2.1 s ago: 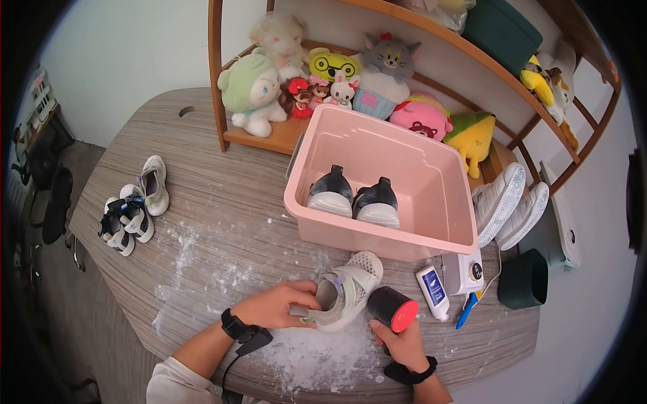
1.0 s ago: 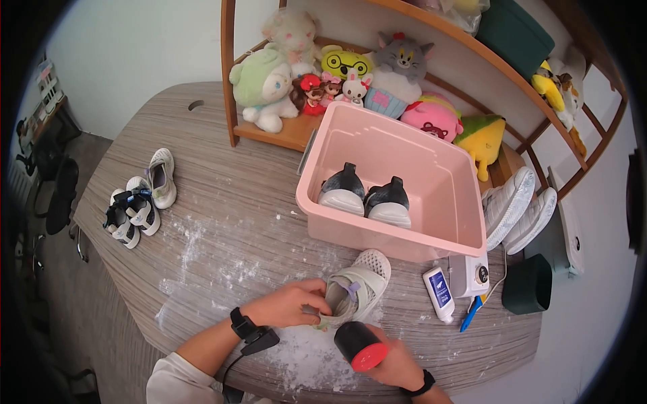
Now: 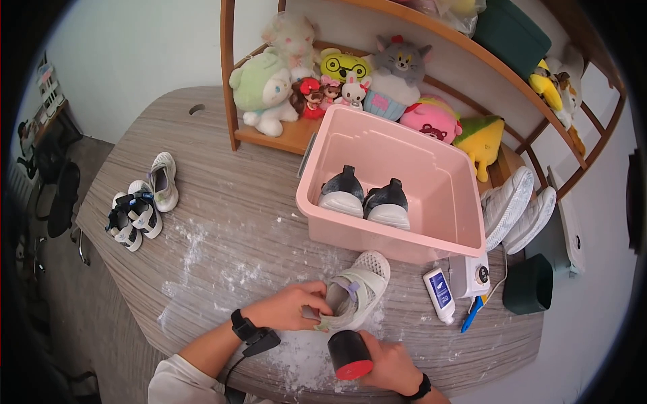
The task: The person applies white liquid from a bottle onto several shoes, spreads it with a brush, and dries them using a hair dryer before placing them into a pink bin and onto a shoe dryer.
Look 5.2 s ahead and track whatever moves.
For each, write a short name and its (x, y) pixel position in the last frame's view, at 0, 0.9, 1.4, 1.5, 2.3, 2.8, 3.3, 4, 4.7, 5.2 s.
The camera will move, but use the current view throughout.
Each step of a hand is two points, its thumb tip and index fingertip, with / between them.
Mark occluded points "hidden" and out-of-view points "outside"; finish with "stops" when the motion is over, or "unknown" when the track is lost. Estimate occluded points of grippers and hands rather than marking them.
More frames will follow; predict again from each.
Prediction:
black and red hair dryer: (352, 356) (415, 314) (395, 340) (381, 344) (359, 365) (364, 347) (365, 342) (374, 327) (381, 318) (381, 321)
small beige mesh shoe: (354, 291) (357, 287) (329, 306) (327, 310) (316, 312) (318, 327) (317, 335) (316, 341) (318, 345) (316, 357)
left hand: (321, 327)/(330, 315) (316, 295)/(319, 292) (303, 286)/(304, 283) (305, 280)/(306, 273) (304, 282)/(307, 267) (316, 301)/(320, 285) (320, 307)/(325, 293) (321, 306)/(309, 302) (326, 316)/(326, 310) (334, 332)/(336, 325)
right hand: (355, 367)/(360, 331) (390, 328)/(400, 307) (378, 360)/(380, 335) (365, 364)/(372, 338) (352, 390)/(355, 341) (356, 368)/(364, 324) (352, 364)/(367, 319) (367, 350)/(373, 317) (387, 325)/(378, 331) (389, 325)/(379, 337)

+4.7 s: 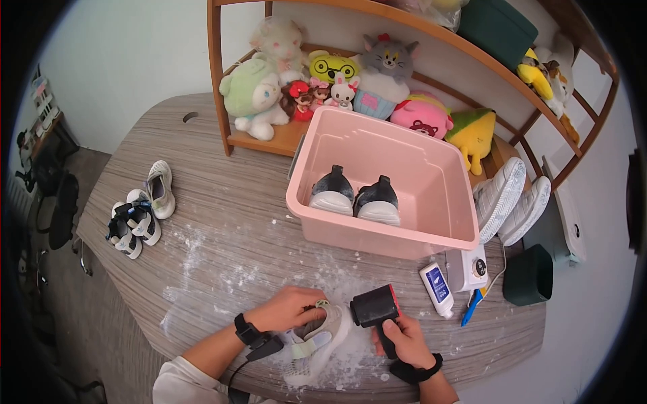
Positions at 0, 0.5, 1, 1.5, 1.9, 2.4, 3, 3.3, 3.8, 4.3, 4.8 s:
black and red hair dryer: (378, 314) (378, 317) (378, 325) (379, 322) (378, 322) (381, 323) (381, 300) (378, 298) (390, 307) (381, 303) (381, 303)
small beige mesh shoe: (316, 343) (315, 355) (312, 359) (312, 356) (313, 359) (313, 355) (315, 314) (316, 300) (346, 289) (421, 308) (430, 333)
left hand: (323, 314)/(323, 308) (331, 329)/(333, 323) (331, 335)/(330, 330) (332, 332)/(328, 328) (334, 334)/(328, 328) (335, 331)/(321, 325) (306, 291)/(312, 289) (302, 282)/(304, 261) (312, 295)/(321, 257) (311, 305)/(334, 277) (315, 297)/(327, 280)
right hand: (384, 321)/(376, 327) (386, 321)/(376, 333) (383, 332)/(376, 336) (385, 322)/(378, 335) (383, 326)/(375, 334) (385, 333)/(382, 336) (390, 320)/(407, 293) (390, 320)/(405, 292) (380, 328)/(410, 292) (456, 297)/(453, 282) (439, 311)/(439, 299)

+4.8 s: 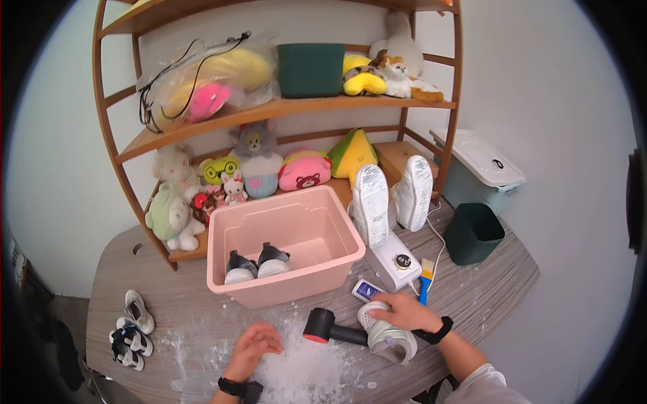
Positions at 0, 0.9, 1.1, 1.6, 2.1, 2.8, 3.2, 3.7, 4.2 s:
white and grey sneaker: (370, 205) (373, 205) (369, 206) (373, 195) (392, 181) (364, 184) (354, 201) (334, 229) (303, 213)
white and grey sneaker: (413, 193) (415, 190) (413, 190) (418, 182) (431, 174) (403, 178) (398, 193) (362, 223) (314, 221)
left hand: (264, 344)/(270, 329) (368, 196)/(350, 173) (383, 191)/(366, 179) (384, 172)/(378, 169) (404, 154)/(397, 150) (360, 143)/(362, 142) (345, 156)/(353, 156) (294, 232)/(280, 218) (282, 262)/(268, 248)
right hand: (370, 314)/(372, 305) (409, 216)/(428, 200) (411, 214)/(427, 200) (417, 206)/(434, 194) (424, 202)/(449, 186) (433, 205)/(424, 184) (435, 222)/(389, 205) (395, 260)/(368, 249) (312, 219)/(347, 214)

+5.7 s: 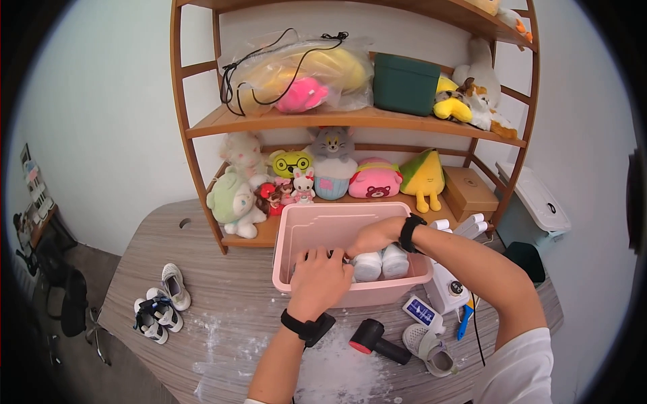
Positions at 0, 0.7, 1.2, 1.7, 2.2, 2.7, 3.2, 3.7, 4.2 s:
small beige mesh shoe: (176, 286) (176, 286) (176, 286) (176, 286) (176, 286) (176, 286) (176, 286) (187, 291) (259, 328)
left hand: (344, 265)/(338, 256) (343, 264)/(342, 252) (343, 266)/(339, 258) (342, 264)/(339, 254) (326, 262)/(327, 252) (196, 305)/(189, 294) (183, 303)/(175, 294) (194, 306)/(186, 300) (266, 354)/(252, 354)
right hand: (348, 256)/(356, 256) (353, 259)/(375, 260) (380, 264)/(389, 243) (382, 340)/(386, 321) (384, 351)/(387, 327) (387, 361)/(391, 340) (386, 362)/(391, 339) (442, 353)/(449, 341) (420, 372)/(428, 345)

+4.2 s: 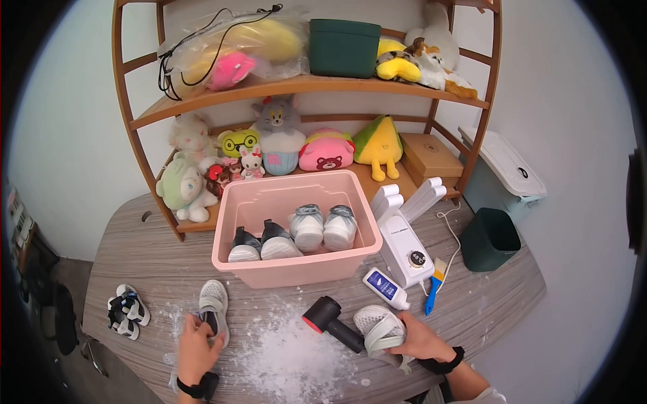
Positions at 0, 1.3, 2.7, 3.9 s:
small beige mesh shoe: (385, 333) (396, 172) (376, 180) (393, 194)
small beige mesh shoe: (213, 312) (242, 324) (249, 330) (248, 329)
left hand: (222, 338)/(209, 339) (239, 297)/(245, 293) (246, 300)/(247, 297) (246, 299)/(247, 297)
right hand: (384, 352)/(392, 322) (394, 182)/(428, 158) (378, 183)/(398, 159) (383, 224)/(408, 206)

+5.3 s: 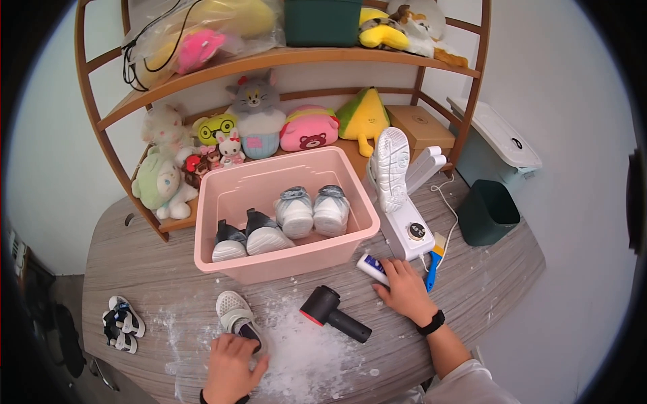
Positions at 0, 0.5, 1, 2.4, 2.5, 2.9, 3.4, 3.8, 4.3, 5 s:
small beige mesh shoe: (239, 319) (284, 322) (272, 309) (262, 309) (262, 309) (265, 309) (264, 310) (266, 308) (266, 307) (258, 305)
blue-handled brush: (434, 263) (434, 258) (435, 257) (276, 293) (271, 291) (289, 280) (275, 283) (285, 276) (287, 276) (263, 310)
left hand: (265, 360)/(259, 350) (287, 371)/(289, 361) (271, 345)/(266, 328) (260, 332)/(255, 308) (260, 333)/(256, 309) (261, 333)/(259, 310) (261, 332)/(258, 309) (262, 333)/(258, 310) (260, 332)/(255, 307) (251, 321)/(245, 301)
right hand: (377, 286)/(383, 262) (429, 263)/(437, 255) (435, 262)/(442, 237) (273, 293)/(286, 294) (266, 294)/(279, 293) (281, 279)/(296, 282) (270, 285)/(278, 285) (278, 277)/(288, 280) (280, 281)/(288, 281) (271, 321)/(268, 313)

